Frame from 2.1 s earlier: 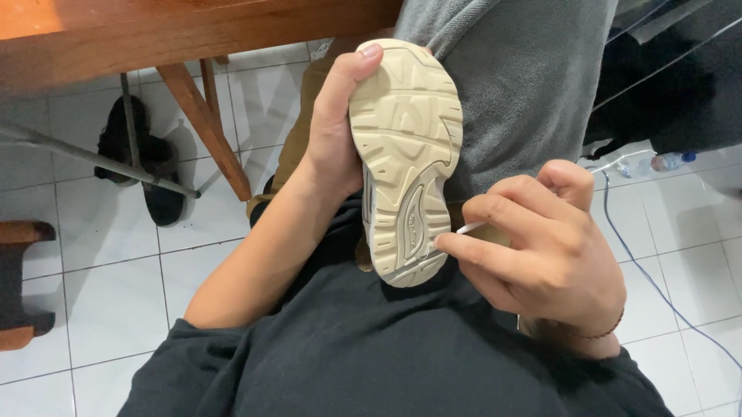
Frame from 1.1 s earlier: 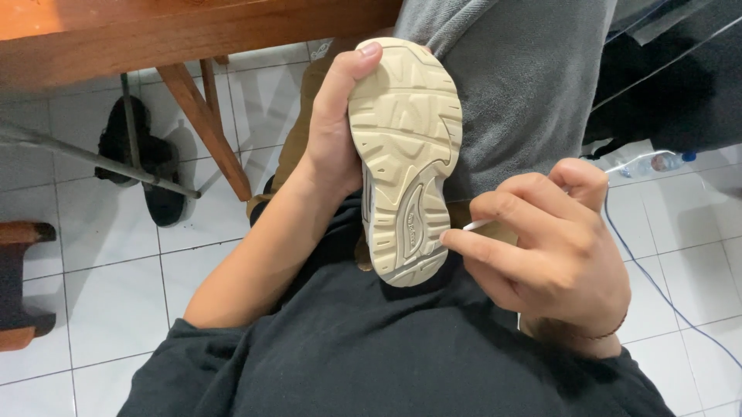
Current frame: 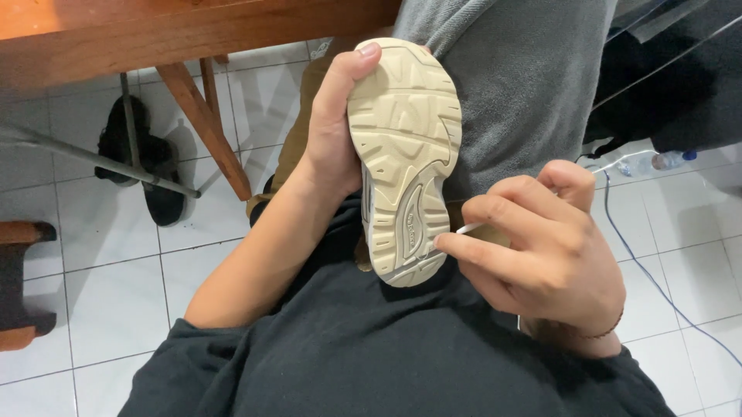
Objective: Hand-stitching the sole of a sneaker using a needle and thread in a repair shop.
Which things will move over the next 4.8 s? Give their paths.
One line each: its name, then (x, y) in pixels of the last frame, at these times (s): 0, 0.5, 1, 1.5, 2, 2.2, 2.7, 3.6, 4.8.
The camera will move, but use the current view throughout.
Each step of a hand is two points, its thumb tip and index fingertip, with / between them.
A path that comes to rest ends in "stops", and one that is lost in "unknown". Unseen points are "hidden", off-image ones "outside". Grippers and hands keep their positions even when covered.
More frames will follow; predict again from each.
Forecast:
thin metal needle-like pick tool: (475, 225) (484, 222) (488, 220) (485, 225) (480, 225) (487, 217) (492, 215) (488, 217) (497, 208)
right hand: (450, 229)/(445, 243) (455, 228)/(448, 241) (461, 226)/(451, 238) (459, 229)/(449, 241) (454, 226)/(448, 240) (462, 217)/(454, 235) (466, 216)/(457, 232) (462, 219)/(457, 235) (470, 205)/(460, 225)

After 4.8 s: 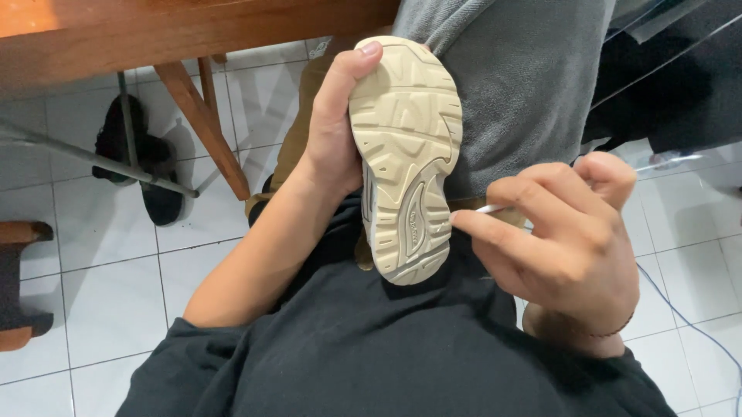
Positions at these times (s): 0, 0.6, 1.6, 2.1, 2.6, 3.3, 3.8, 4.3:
thin metal needle-like pick tool: (496, 207) (494, 215) (497, 208) (498, 208) (500, 207) (515, 156) (490, 203) (488, 210)
right hand: (470, 204)/(459, 224) (476, 215)/(459, 232) (481, 203)/(458, 223) (477, 204)/(461, 222) (484, 201)/(460, 221) (540, 144)/(524, 157) (471, 205)/(450, 222) (465, 214)/(451, 230)

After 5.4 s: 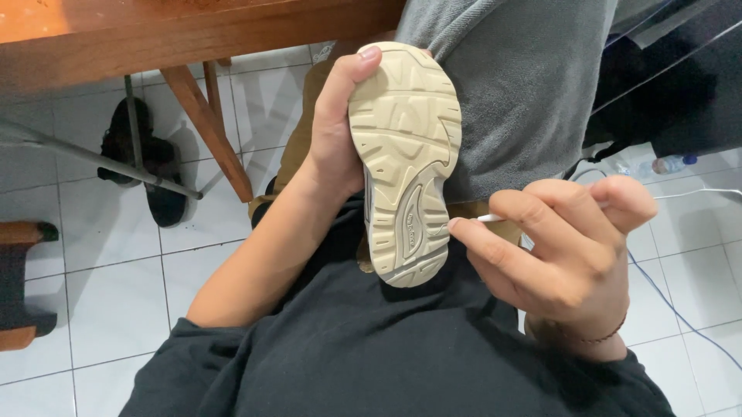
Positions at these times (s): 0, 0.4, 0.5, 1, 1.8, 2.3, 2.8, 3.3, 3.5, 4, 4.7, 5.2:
thin metal needle-like pick tool: (495, 217) (489, 217) (490, 216) (492, 160) (491, 193) (490, 183) (495, 179) (506, 176) (501, 176) (494, 173) (497, 171) (492, 185)
right hand: (483, 211)/(456, 234) (469, 215)/(454, 233) (469, 214)/(454, 232) (512, 159)/(499, 157) (464, 191)/(451, 205) (469, 176)/(450, 197) (472, 168)/(454, 192) (483, 159)/(459, 185) (475, 161)/(455, 188) (468, 158)/(451, 182) (481, 155)/(450, 184) (462, 180)/(449, 202)

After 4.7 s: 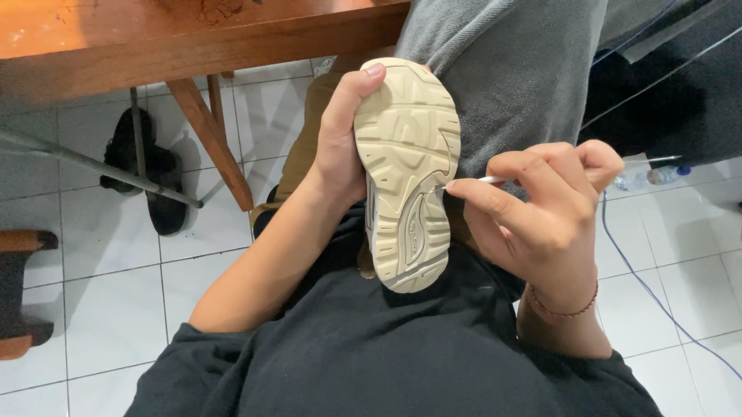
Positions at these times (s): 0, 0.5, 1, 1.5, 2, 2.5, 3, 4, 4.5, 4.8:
thin metal needle-like pick tool: (495, 178) (490, 192) (513, 183) (496, 182) (485, 195) (477, 197) (465, 221) (471, 222) (477, 227) (468, 232)
right hand: (479, 163)/(450, 191) (461, 187)/(449, 208) (476, 176)/(466, 190) (455, 175)/(449, 192) (457, 190)/(443, 211) (449, 193)/(437, 210) (439, 227)/(433, 238) (444, 233)/(440, 243) (449, 231)/(448, 246) (444, 238)/(441, 252)

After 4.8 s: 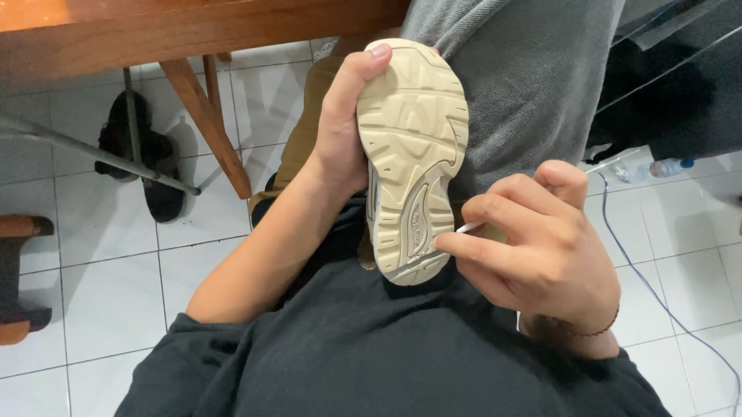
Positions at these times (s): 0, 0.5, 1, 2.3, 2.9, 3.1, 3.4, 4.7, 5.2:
cream-soled sneaker: (410, 160) (410, 160) (410, 161) (417, 189) (451, 168) (460, 169) (454, 164) (347, 179) (363, 169)
thin metal needle-like pick tool: (474, 225) (483, 223) (489, 220) (531, 147) (541, 115) (539, 108) (545, 102) (556, 107) (556, 105)
left hand: (381, 48)/(434, 64) (381, 48)/(433, 66) (381, 47)/(431, 66) (401, 218)/(466, 88) (455, 253)/(493, 103) (467, 252)/(497, 95) (469, 248)/(493, 80) (297, 92)/(405, 54) (318, 78)/(417, 67)
right hand: (449, 230)/(446, 245) (458, 231)/(448, 244) (463, 227)/(455, 237) (520, 164)/(524, 129) (498, 139)/(512, 110) (502, 133)/(511, 102) (503, 123)/(517, 95) (503, 126)/(527, 104) (501, 125)/(526, 103)

